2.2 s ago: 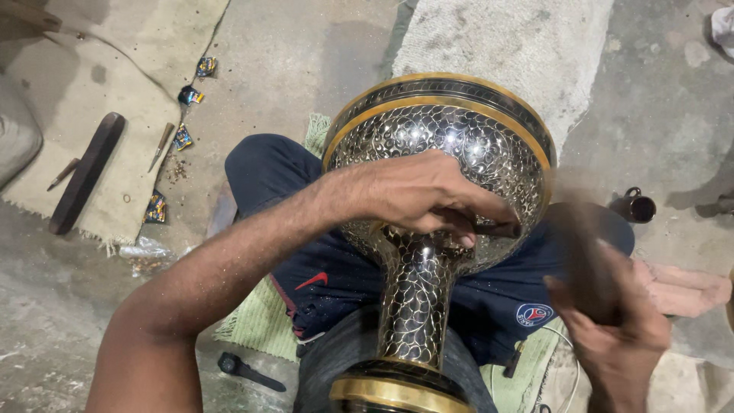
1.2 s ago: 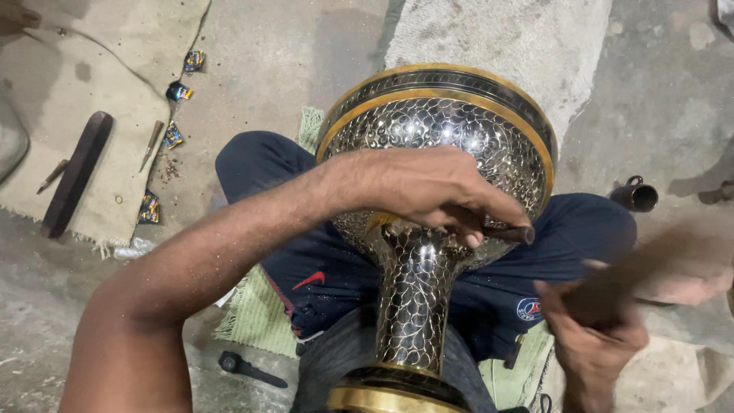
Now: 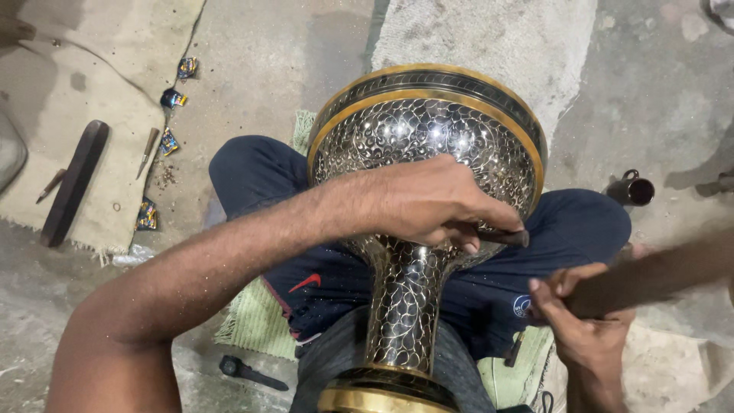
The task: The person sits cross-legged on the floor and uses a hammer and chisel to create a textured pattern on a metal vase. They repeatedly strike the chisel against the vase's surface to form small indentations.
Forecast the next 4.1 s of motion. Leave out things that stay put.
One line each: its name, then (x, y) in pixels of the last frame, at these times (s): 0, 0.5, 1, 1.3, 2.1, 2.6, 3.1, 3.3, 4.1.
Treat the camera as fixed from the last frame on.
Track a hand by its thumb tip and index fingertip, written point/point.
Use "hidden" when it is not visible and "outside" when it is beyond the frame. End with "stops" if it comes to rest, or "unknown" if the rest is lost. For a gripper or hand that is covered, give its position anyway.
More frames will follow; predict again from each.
small engraving chisel: (502, 236) (499, 238) (502, 238) (503, 237) (501, 223) (412, 178) (403, 187) (400, 189) (436, 194)
wooden stick mallet: (648, 275) (559, 241) (594, 264) (562, 254) (604, 284) (523, 392) (497, 387) (507, 344) (549, 174)
left hand: (482, 253)/(518, 231) (480, 248)/(506, 237) (477, 254)/(514, 235) (486, 250)/(523, 240) (478, 238)/(523, 227) (401, 202)/(428, 166) (395, 212)/(417, 183) (398, 212)/(415, 184) (429, 218)/(444, 179)
right hand: (539, 288)/(555, 287) (530, 279)/(545, 266) (556, 290)/(570, 282) (547, 292)/(552, 280) (554, 299)/(571, 292) outside outside outside (582, 238)/(590, 215)

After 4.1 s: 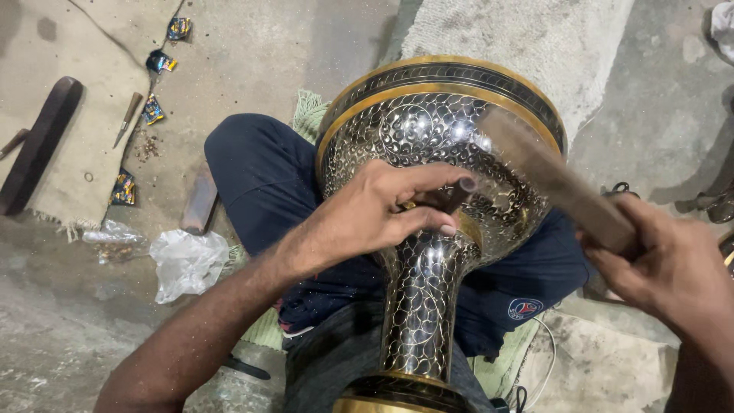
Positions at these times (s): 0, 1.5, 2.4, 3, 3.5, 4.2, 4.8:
small engraving chisel: (455, 196) (452, 202) (447, 210) (446, 213) (456, 212) (465, 212) (456, 222)
wooden stick mallet: (559, 184) (566, 154) (543, 178) (539, 160) (523, 180) (673, 134) (530, 211)
left hand: (446, 221)/(465, 182) (437, 230)/(451, 198) (435, 234)/(453, 197) (427, 231)/(449, 198) (443, 237)/(467, 205) (450, 241)/(471, 198) (447, 247)/(463, 219)
right hand: (585, 249)/(594, 227) (572, 243)/(554, 208) (573, 245)/(563, 211) (579, 228)/(567, 203) (587, 234)/(592, 216) (586, 235)/(595, 219) (578, 248)/(582, 222)

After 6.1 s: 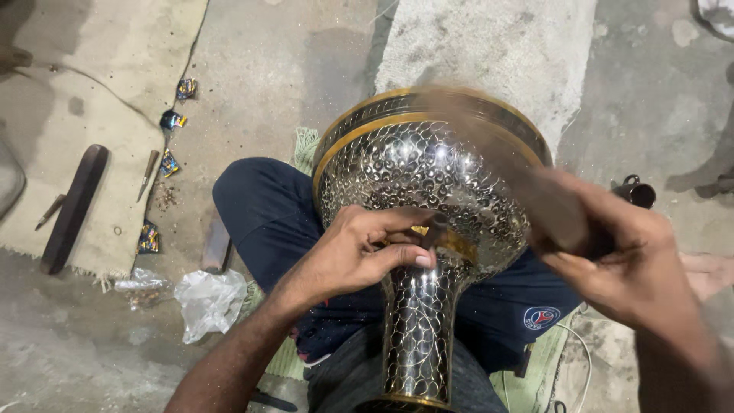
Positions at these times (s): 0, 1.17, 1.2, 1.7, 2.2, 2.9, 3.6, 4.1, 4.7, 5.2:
small engraving chisel: (432, 233) (406, 213) (396, 209) (392, 215) stops
wooden stick mallet: (522, 174) (516, 194) (519, 180) (482, 140) (448, 104) (445, 154) (432, 121) (433, 164) (463, 145) (470, 175)
left hand: (422, 256)/(428, 220) (408, 238)/(416, 219) (402, 233)/(409, 208) (405, 247)/(404, 208) (403, 247)/(400, 212) (402, 241)/(398, 205) (403, 240)/(398, 213) (399, 240)/(395, 212) (398, 240)/(401, 211) (398, 241)/(402, 214)
right hand: (551, 256)/(534, 188) (569, 250)/(559, 190) (569, 246)/(561, 183) (573, 157)/(561, 143) (539, 161)/(521, 134) (547, 169)/(537, 151) (518, 173)/(492, 149) (539, 181)/(522, 165) (540, 196)/(520, 181) (566, 204)/(544, 181)

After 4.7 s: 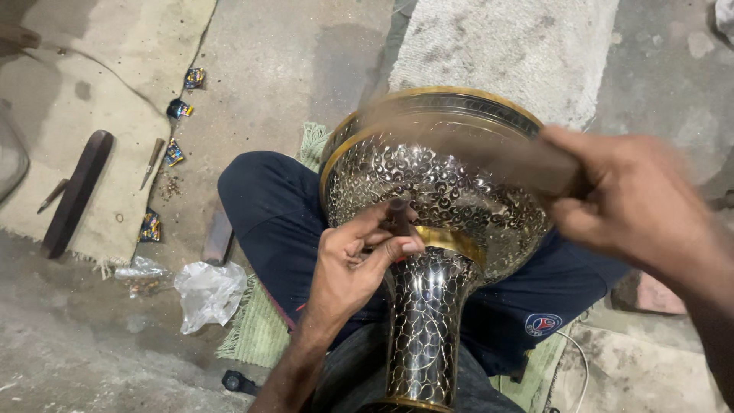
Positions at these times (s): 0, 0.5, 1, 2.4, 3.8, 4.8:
small engraving chisel: (400, 218) (401, 219) (399, 224) (437, 229) stops
wooden stick mallet: (476, 147) (480, 177) (496, 162) (514, 161) (519, 185) (489, 192)
left hand: (407, 240)/(410, 211) (407, 241)/(412, 215) (419, 240)/(418, 209) (449, 242)/(445, 205) (446, 242)/(437, 213) (445, 248)/(444, 216)
right hand: (552, 202)/(533, 186) (577, 211)/(556, 186) (581, 211)/(571, 186) (605, 199)/(599, 182) (565, 215)/(553, 192) (605, 209)/(583, 189)

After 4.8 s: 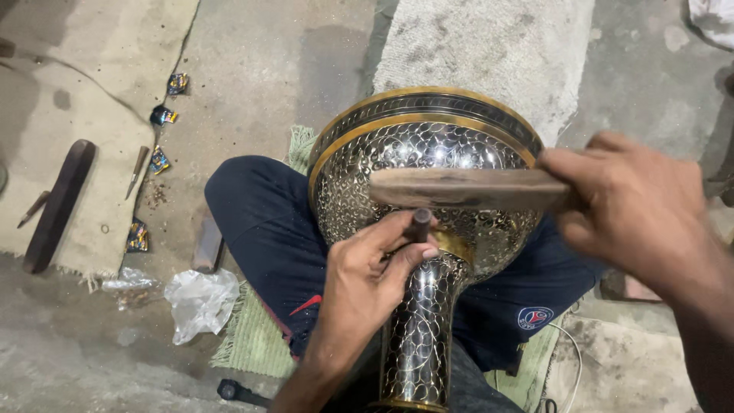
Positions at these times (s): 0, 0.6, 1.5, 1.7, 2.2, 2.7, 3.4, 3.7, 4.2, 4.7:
small engraving chisel: (421, 226) (423, 219) (428, 221) (428, 222) (428, 223) (427, 226) (401, 202) (472, 231) (496, 261) (495, 265)
wooden stick mallet: (476, 189) (480, 184) (501, 183) (496, 186) (528, 189) (481, 187) (642, 144) (598, 236) (514, 265) (575, 309)
left hand: (434, 247)/(431, 215) (432, 245)/(429, 209) (432, 245)/(421, 199) (429, 247)/(422, 205) (429, 249)/(423, 204) (431, 251)/(423, 226) (404, 222)/(403, 174) (459, 249)/(486, 218) (475, 266)/(521, 250) (473, 268)/(513, 256)
right hand: (588, 203)/(567, 183) (589, 208)/(567, 188) (564, 230)/(535, 176) (559, 235)/(531, 181) (534, 229)/(516, 166) (540, 227)/(517, 178) (563, 243)/(598, 182) (529, 307)/(562, 268) (508, 328)/(540, 284) (538, 336)/(571, 300)

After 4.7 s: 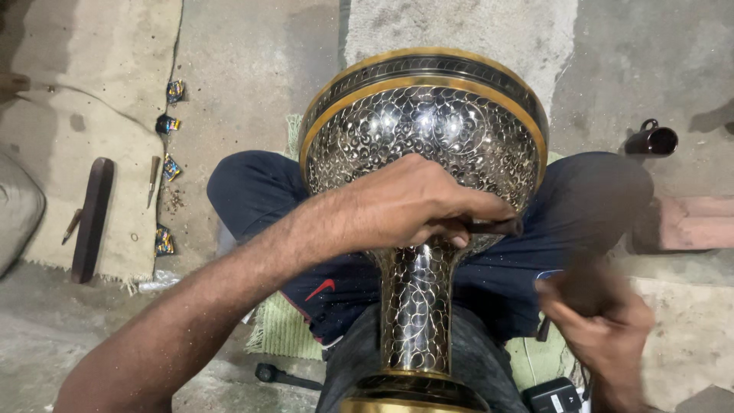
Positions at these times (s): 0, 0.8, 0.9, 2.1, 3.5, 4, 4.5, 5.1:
small engraving chisel: (494, 227) (483, 215) (484, 215) (479, 222) (457, 201) stops
wooden stick mallet: (591, 264) (546, 220) (590, 223) (575, 242) (508, 185) (585, 131) (507, 187) (582, 135)
left hand: (472, 233)/(512, 215) (467, 235)/(484, 210) (466, 239)/(488, 206) (456, 224)/(497, 207) (453, 225)/(453, 192) (452, 224)/(456, 185) (447, 226)/(451, 202) (446, 230)/(451, 192)
right hand: (553, 295)/(586, 255) (557, 282)/(582, 243) (560, 283)/(585, 244) (573, 277)/(597, 237) (548, 232)/(541, 207) (546, 225)/(548, 206) (567, 225)/(554, 199) (557, 218)/(563, 198)

